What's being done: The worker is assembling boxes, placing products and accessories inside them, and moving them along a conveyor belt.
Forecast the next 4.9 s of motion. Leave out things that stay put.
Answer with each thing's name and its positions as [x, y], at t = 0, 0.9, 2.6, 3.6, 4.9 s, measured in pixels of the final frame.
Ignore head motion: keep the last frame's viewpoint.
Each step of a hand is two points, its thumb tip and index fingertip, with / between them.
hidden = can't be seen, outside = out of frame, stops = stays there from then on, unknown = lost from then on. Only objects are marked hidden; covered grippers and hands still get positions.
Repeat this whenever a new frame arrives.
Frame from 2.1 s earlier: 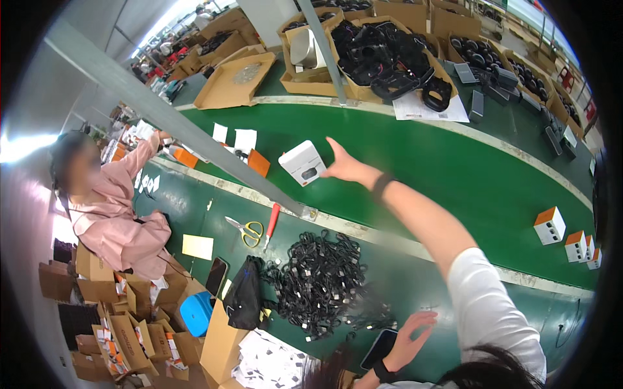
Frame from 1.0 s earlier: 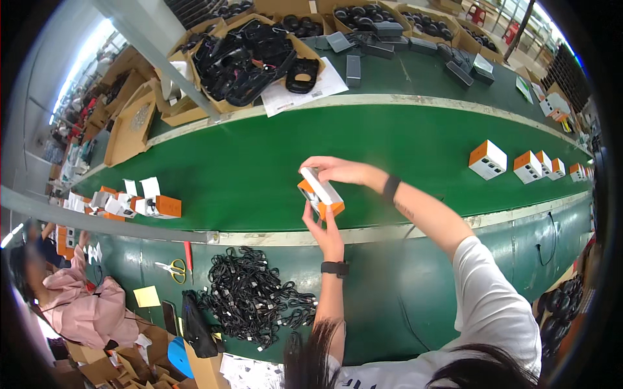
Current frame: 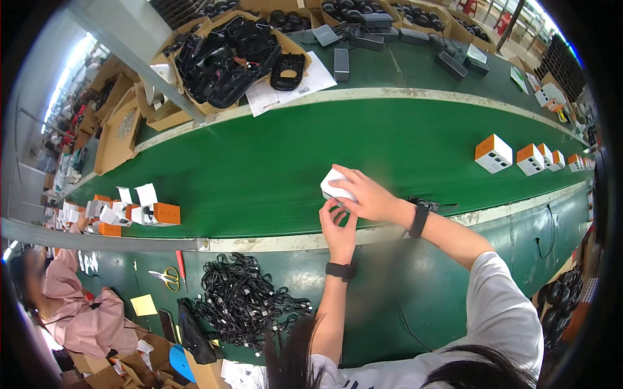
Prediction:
white and orange product box: [338, 187] [367, 192] [462, 158] stops
white and orange product box: [163, 213] [163, 213] [163, 213] [202, 205] [384, 198]
left hand: [354, 212]/[335, 199] [356, 201]/[345, 193] [364, 276]/[362, 268] [331, 319]/[330, 313] [375, 204]/[361, 187]
right hand: [343, 201]/[333, 185] [374, 209]/[360, 199] [394, 187]/[381, 161] [211, 194]/[211, 191] [389, 206]/[388, 191]

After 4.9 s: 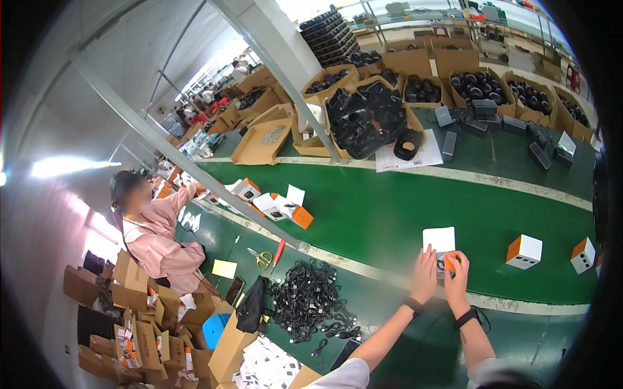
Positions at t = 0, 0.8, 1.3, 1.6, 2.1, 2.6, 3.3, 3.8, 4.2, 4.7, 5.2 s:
white and orange product box: [443, 260] [453, 267] [463, 268] [467, 269] [489, 260] [488, 266] [517, 251] stops
white and orange product box: [298, 214] [298, 214] [298, 214] [298, 214] [298, 214] [298, 214] [296, 217] [346, 233] [407, 233] [424, 230] [431, 234]
left hand: [437, 265]/[432, 249] [449, 276]/[448, 262] [454, 286]/[461, 269] [455, 286]/[461, 267] [404, 305]/[406, 297] [399, 342]/[404, 335] [375, 351]/[378, 346] [379, 270]/[371, 254] [412, 255]/[408, 242] [418, 254]/[416, 246] [423, 251]/[408, 233]
right hand: [447, 270]/[449, 257] [459, 277]/[461, 258] [463, 289]/[467, 263] [471, 281]/[474, 258] [495, 272]/[496, 260] [495, 267]/[493, 256] [329, 232]/[337, 212] [395, 254]/[389, 231] [418, 258]/[417, 235] [424, 263]/[423, 239] [433, 253]/[441, 233]

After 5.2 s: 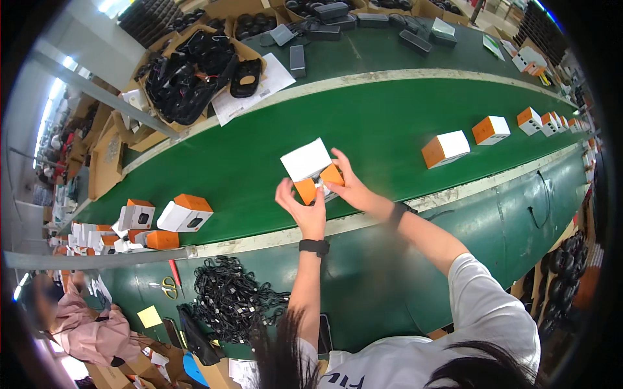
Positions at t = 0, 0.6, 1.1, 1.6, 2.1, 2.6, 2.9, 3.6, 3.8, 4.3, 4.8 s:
white and orange product box: [315, 180] [338, 179] [350, 173] [364, 157] [395, 152] [399, 156] stops
white and orange product box: [185, 213] [185, 213] [185, 213] [185, 213] [218, 208] [274, 195] [294, 197] [305, 204] [309, 204] [312, 198] [323, 200]
left hand: [316, 188]/[286, 178] [332, 196]/[326, 180] [343, 197]/[342, 181] [304, 193]/[291, 177] [223, 214]/[194, 222] [297, 198]/[291, 200] [311, 208]/[277, 194] [314, 219]/[304, 208] [302, 221]/[291, 206] [316, 206]/[305, 187] [337, 210]/[332, 190]
right hand: [329, 183]/[327, 157] [348, 193]/[333, 167] [360, 190]/[348, 170] [385, 170]/[377, 147] [404, 162]/[397, 144] [273, 195]/[276, 167] [302, 180]/[290, 169] [318, 212]/[307, 200] [325, 215]/[313, 203] [336, 210]/[326, 198] [350, 209]/[340, 198]

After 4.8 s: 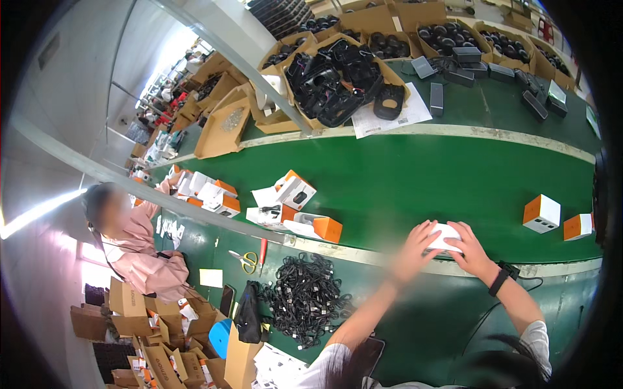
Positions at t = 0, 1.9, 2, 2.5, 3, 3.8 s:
white and orange product box: [443, 239] [527, 218] stops
white and orange product box: [319, 228] [405, 228] [412, 232] [430, 233] [434, 237] [499, 219]
left hand: [439, 252]/[442, 233] [388, 224]/[390, 211] [396, 231]/[398, 217] [426, 246]/[426, 225] [427, 249]/[435, 234] [369, 214]/[349, 197]
right hand: [450, 255]/[446, 242] [421, 224]/[421, 203] [425, 226]/[425, 209] [441, 233]/[435, 207] [441, 247]/[440, 225] [500, 229]/[507, 206]

